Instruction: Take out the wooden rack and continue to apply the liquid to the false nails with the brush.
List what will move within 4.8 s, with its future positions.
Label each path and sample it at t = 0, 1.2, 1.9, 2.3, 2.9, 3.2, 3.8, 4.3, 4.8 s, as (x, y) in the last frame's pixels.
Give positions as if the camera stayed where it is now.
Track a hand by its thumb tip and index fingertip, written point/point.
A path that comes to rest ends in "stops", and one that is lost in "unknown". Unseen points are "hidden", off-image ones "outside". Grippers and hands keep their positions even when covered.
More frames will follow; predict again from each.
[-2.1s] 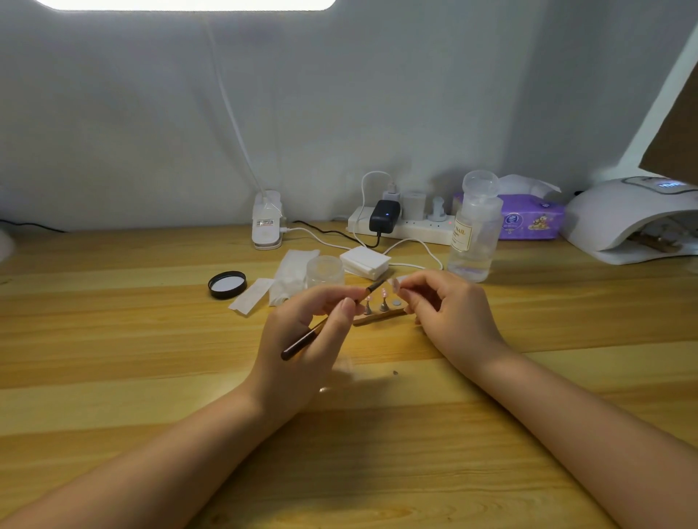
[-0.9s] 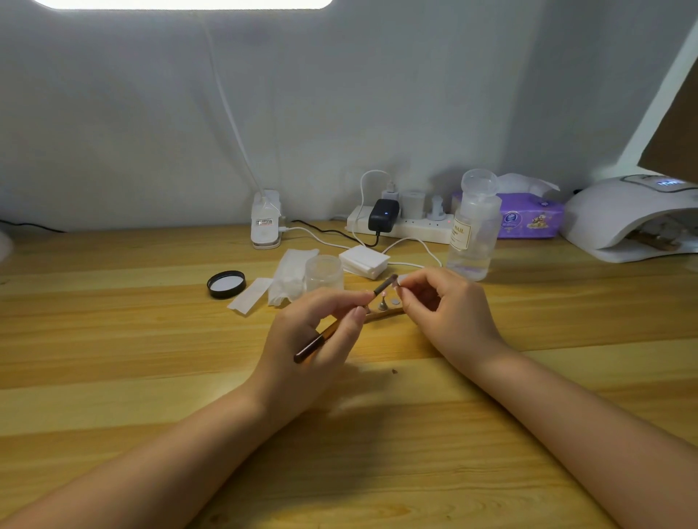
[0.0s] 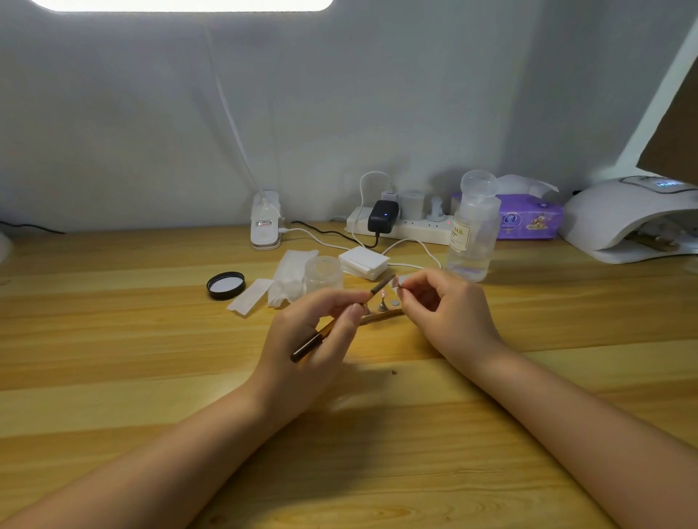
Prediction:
brown nail brush: (341, 319) (330, 315) (325, 314) (332, 318) (328, 315) (329, 313) (345, 323) (338, 314) (334, 309)
pink false nail on metal stand: (397, 285) (395, 283) (394, 284) (394, 295) stops
left hand: (358, 306)/(371, 292) (339, 296)/(360, 288) (333, 292)/(355, 289) (342, 296)/(361, 292) (341, 295)/(359, 288) (339, 295)/(356, 288) (368, 317)/(373, 312) (367, 316)/(363, 300) (363, 307)/(356, 294)
right hand: (402, 291)/(398, 288) (396, 291)/(391, 289) (395, 290)/(394, 292) (394, 297)/(396, 300) (404, 283)/(429, 302) (415, 292)/(432, 309) (403, 299)/(405, 308) (398, 296)/(400, 301) (402, 297)/(403, 302)

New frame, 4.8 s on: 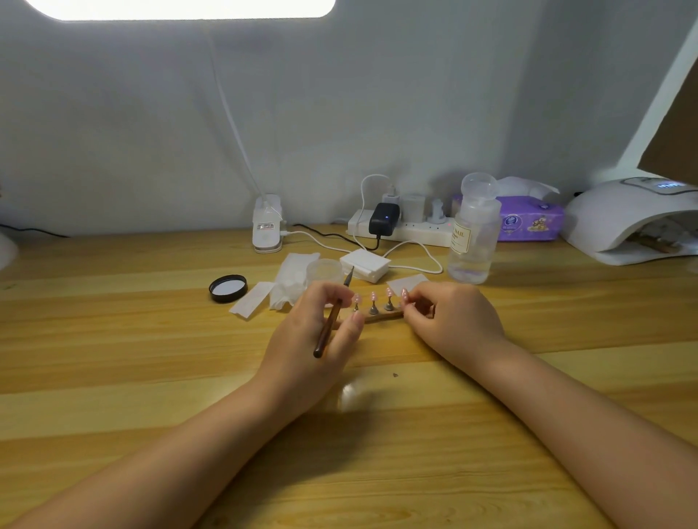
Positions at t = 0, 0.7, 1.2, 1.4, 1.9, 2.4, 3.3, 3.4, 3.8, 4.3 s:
brown nail brush: (335, 312) (347, 328) (347, 326) (344, 334) (339, 329) (321, 294) (306, 233) stops
left hand: (364, 309)/(357, 296) (365, 315)/(377, 297) (363, 315)/(377, 297) (361, 315)/(375, 309) (352, 312)/(369, 307) (342, 278)/(356, 274) (319, 224)/(316, 246) (324, 224)/(321, 243) (325, 227)/(321, 243) (322, 218)/(315, 237)
right hand: (403, 299)/(404, 304) (401, 297)/(398, 291) stops

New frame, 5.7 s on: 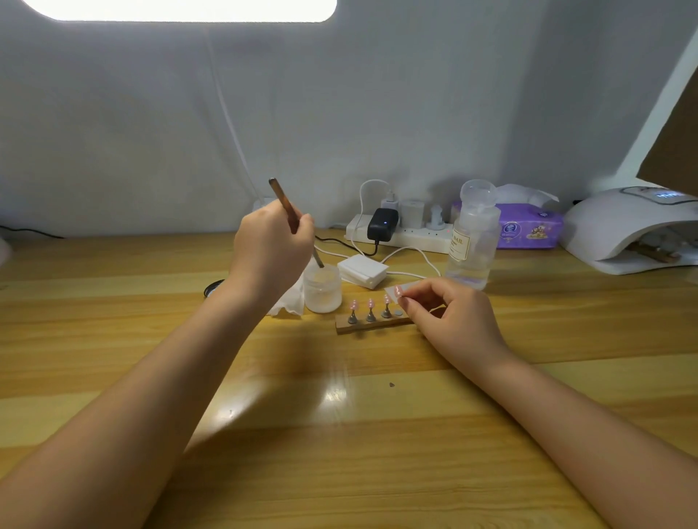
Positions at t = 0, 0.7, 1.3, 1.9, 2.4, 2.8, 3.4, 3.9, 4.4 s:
brown nail brush: (296, 222) (296, 217) (310, 259) (339, 328) stops
left hand: (304, 210)/(299, 232) (299, 214)/(302, 226) (336, 250)/(346, 243) (361, 311)/(371, 300) (365, 315)/(376, 303) (360, 311)/(371, 308) (355, 309)/(369, 308) (357, 308)/(370, 302) (364, 314)/(372, 304)

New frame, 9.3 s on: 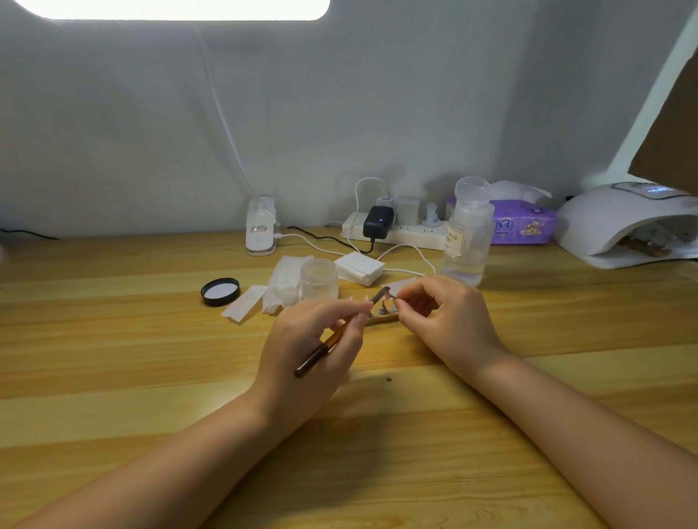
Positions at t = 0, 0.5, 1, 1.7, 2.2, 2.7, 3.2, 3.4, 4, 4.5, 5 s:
brown nail brush: (341, 332) (344, 331) (342, 329) (333, 331) (330, 328) (323, 321) (333, 332) (328, 323) (334, 333) (332, 332) (326, 331)
pink false nail on metal stand: (390, 296) (393, 294) (392, 294) (393, 292) (392, 290) (392, 290) (395, 289) (396, 289) (394, 291) (393, 288) (404, 284)
left hand: (362, 314)/(373, 301) (365, 315)/(378, 299) (363, 315)/(374, 299) (352, 308)/(367, 310) (345, 305)/(362, 305) (338, 296)/(355, 294) (344, 307)/(365, 307) (340, 298)/(362, 297) (350, 310)/(369, 304) (350, 309)/(369, 304) (345, 306)/(365, 302)

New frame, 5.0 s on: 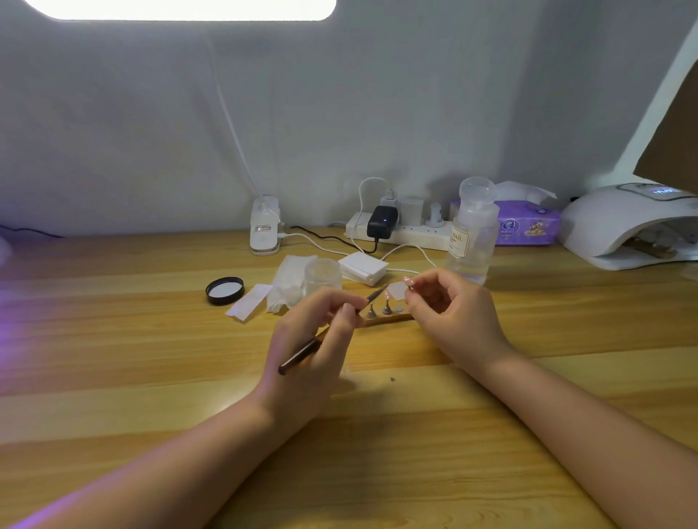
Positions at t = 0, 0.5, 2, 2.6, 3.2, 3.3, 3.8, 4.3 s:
brown nail brush: (330, 330) (331, 329) (330, 327) (346, 325) (344, 328) (342, 331) stops
pink false nail on metal stand: (409, 284) (404, 298) (395, 305) stops
pink false nail on metal stand: hidden (417, 293) (413, 294) (400, 288) stops
left hand: (350, 306)/(370, 302) (350, 302)/(366, 292) (351, 304)/(365, 295) (365, 308)/(376, 292) (363, 310)/(380, 301) (361, 310)/(380, 304) (359, 310)/(378, 305) (354, 306)/(372, 303)
right hand: (406, 293)/(404, 289) (400, 301)/(400, 308) (412, 297)/(407, 293) (407, 293)/(400, 285) stops

